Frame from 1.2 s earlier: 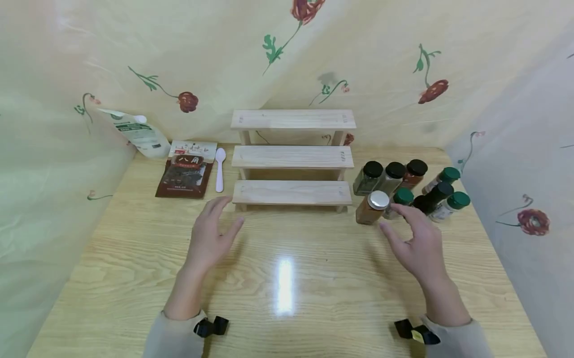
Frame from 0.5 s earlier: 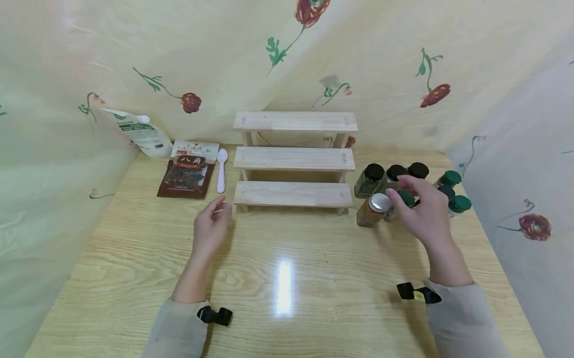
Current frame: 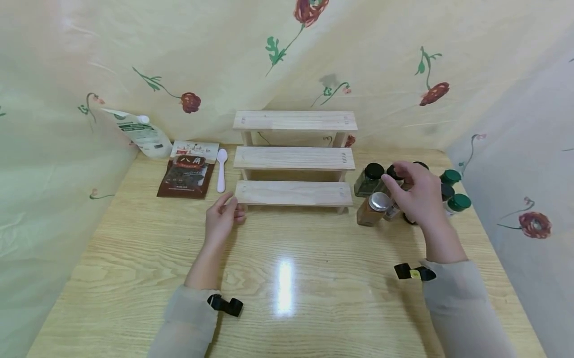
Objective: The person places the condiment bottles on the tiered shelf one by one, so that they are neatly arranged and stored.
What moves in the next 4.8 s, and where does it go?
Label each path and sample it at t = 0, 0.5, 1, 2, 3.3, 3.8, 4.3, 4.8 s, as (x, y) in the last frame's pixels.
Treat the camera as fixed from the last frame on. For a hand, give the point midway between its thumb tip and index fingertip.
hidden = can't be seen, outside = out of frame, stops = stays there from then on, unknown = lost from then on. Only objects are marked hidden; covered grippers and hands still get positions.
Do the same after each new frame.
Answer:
black-capped jar of green herbs: (369, 179) (369, 179) (369, 179) (368, 180) (380, 152) (361, 135) (325, 112) (291, 105)
right hand: (397, 170) (394, 167) (387, 166) (378, 171) (396, 136) (376, 117) (336, 93) (300, 85)

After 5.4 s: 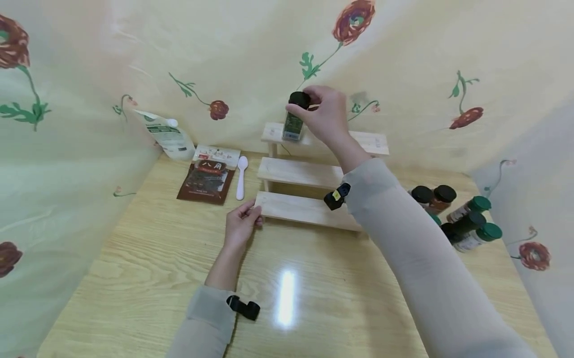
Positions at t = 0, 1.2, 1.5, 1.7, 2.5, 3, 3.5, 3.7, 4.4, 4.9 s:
black-capped jar of beige powder: (417, 200) (417, 200) (417, 200) (417, 200) (417, 200) (417, 200) (415, 203) (410, 201) (409, 199) (419, 179)
right hand: (302, 99) (324, 111) (361, 146) (380, 156) (430, 177) (433, 187) (425, 193) (420, 193) (418, 193) (433, 170)

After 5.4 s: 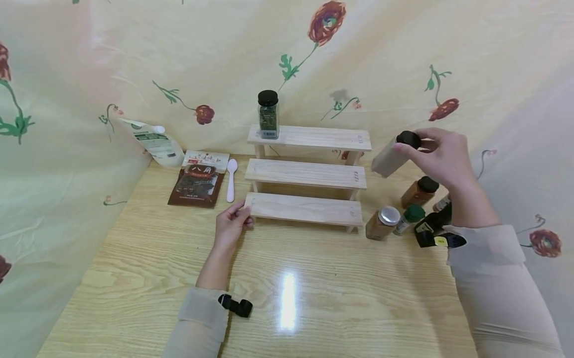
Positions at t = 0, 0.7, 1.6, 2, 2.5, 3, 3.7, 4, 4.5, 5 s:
black-capped jar of beige powder: (395, 154) (372, 135) (331, 119) (318, 117) (308, 116) stops
right hand: (411, 143) (386, 120) (336, 105) (325, 107) (314, 103) (314, 102) (337, 100) (356, 114) (389, 143) (421, 155)

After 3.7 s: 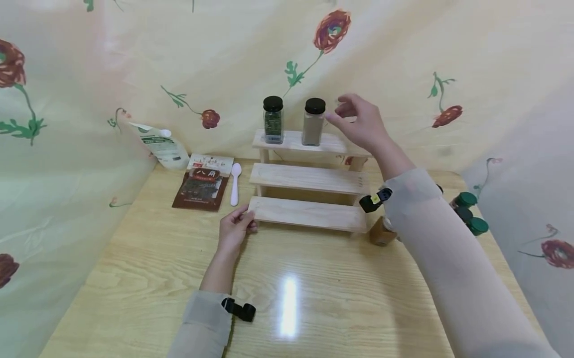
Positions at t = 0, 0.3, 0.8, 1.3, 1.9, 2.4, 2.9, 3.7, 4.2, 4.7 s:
right hand: (341, 106) (360, 120) (392, 149) (425, 161) (449, 173) (443, 181) (441, 183) (439, 189) (436, 193) (434, 189)

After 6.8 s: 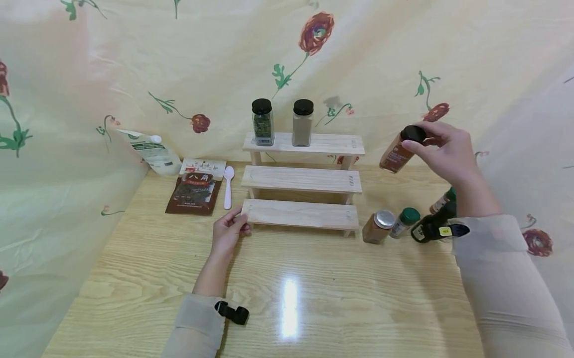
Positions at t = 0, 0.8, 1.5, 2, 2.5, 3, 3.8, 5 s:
black-capped jar of red spice: (401, 149) (379, 134) (351, 126) (343, 124) stops
right hand: (419, 134) (392, 118) (360, 109) (351, 108) (367, 112) (399, 136) (447, 165) (464, 188)

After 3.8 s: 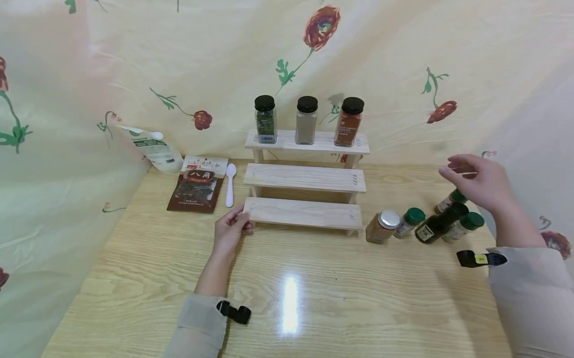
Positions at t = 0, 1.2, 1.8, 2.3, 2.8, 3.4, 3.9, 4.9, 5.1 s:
small green-capped spice bottle with red and white label: (450, 202) (456, 196) (460, 174) (443, 169) (426, 166) (412, 163) (390, 161) (343, 163) (332, 164)
right hand: (455, 165) (471, 189) (474, 166) (458, 161) (439, 158) (424, 155) (399, 154) (353, 153) (342, 154)

